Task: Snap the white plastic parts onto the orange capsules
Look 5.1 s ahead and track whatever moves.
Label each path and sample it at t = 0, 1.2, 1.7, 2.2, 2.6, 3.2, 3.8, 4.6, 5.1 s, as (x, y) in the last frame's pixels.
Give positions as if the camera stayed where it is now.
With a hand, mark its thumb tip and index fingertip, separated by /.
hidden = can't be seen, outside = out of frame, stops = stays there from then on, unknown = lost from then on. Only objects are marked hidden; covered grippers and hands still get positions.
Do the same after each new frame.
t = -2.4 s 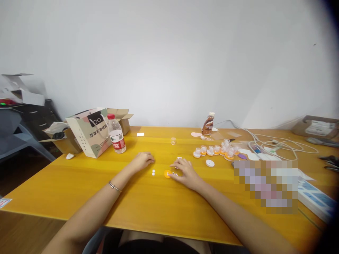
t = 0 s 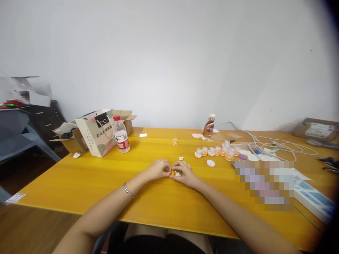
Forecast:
orange capsule half: (173, 173) (170, 173) (171, 173) (171, 172) (171, 171) (172, 170) (172, 173) (174, 164) (173, 164)
left hand: (171, 174)/(171, 173) (166, 171)/(168, 171) (167, 173)/(168, 170) (157, 177)/(157, 176) (165, 169)/(166, 169) (168, 166)/(167, 167) (171, 171)/(173, 172) (172, 166)/(174, 167) (167, 162)/(169, 162)
right hand: (170, 177)/(169, 172) (170, 177)/(170, 171) (170, 176)/(171, 170) (171, 178)/(169, 169) (171, 176)/(170, 169) (172, 173)/(171, 169) (171, 176)/(170, 172) (172, 167)/(169, 162) (174, 167)/(171, 161)

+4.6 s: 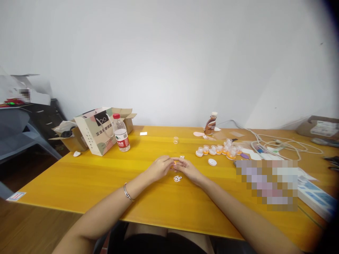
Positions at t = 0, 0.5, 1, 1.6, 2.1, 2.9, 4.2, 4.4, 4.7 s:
orange capsule half: (174, 163) (174, 163) (174, 164) (172, 165) (175, 162) (203, 144) (177, 161) stops
round white plastic cap: (212, 162) (212, 162) (212, 162) (212, 162) (212, 162) (199, 162) (174, 161) stops
left hand: (173, 164)/(174, 166) (168, 160)/(170, 161) (170, 162)/(171, 159) (171, 162)/(171, 162) (171, 158)/(170, 155) (199, 162)/(197, 162) (176, 163)/(175, 159) stops
right hand: (173, 166)/(170, 160) (175, 166)/(172, 159) (174, 165)/(173, 159) (173, 166)/(174, 163) (177, 164)/(176, 159) (202, 146)/(206, 140) (175, 165)/(176, 158) stops

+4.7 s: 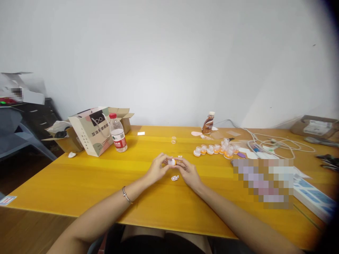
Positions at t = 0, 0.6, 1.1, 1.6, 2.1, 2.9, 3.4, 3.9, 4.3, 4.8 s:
round white plastic cap: (172, 162) (172, 163) (171, 163) (171, 165) (171, 163) (171, 163) (171, 163) (166, 155) (168, 157) (172, 159)
left hand: (174, 166)/(173, 160) (173, 166)/(174, 161) (172, 166)/(173, 162) (170, 167)/(173, 164) (171, 163)/(173, 163) (172, 166)/(173, 162) (170, 167)/(175, 160) (166, 157)/(168, 153) (167, 159)/(171, 153) (169, 163)/(175, 156)

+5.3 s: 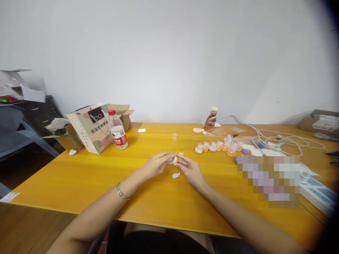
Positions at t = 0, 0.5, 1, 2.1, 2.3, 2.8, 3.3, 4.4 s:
orange capsule half: (177, 159) (176, 162) (175, 162) (173, 161) (173, 161) (173, 166) (173, 167) (176, 157)
round white plastic cap: (174, 159) (173, 161) (172, 161) (168, 156) (159, 166) (161, 171) hidden (168, 156)
left hand: (168, 162)/(177, 155) (170, 163)/(175, 157) (172, 163)/(175, 158) (169, 160)/(171, 156) (159, 169)/(162, 165) (171, 165)/(173, 165) (169, 168)/(170, 168) (167, 159)/(169, 152)
right hand: (175, 164)/(174, 154) (174, 166)/(172, 156) (174, 166)/(172, 158) (174, 165)/(172, 158) (175, 165)/(173, 157) (174, 170)/(170, 162) (174, 170)/(169, 163) (177, 161)/(176, 153)

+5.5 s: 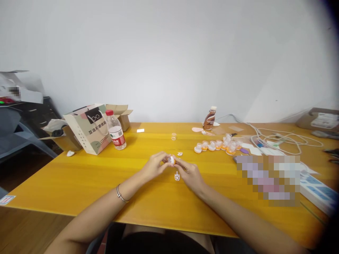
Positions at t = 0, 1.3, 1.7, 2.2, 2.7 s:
round white plastic cap: (172, 161) (164, 169) stops
white spoked plastic piece: (177, 176) hidden (170, 163) (170, 161) (172, 162)
small white slotted plastic piece: (180, 154) (179, 160) stops
left hand: (172, 164)/(173, 160) (176, 179)/(181, 179) (172, 164)/(174, 162) (173, 162)/(172, 157) (174, 163)/(176, 164)
right hand: (176, 165)/(171, 157) (182, 159)/(179, 160) (180, 164)/(176, 162) (178, 161)/(179, 157) (177, 164)/(174, 160)

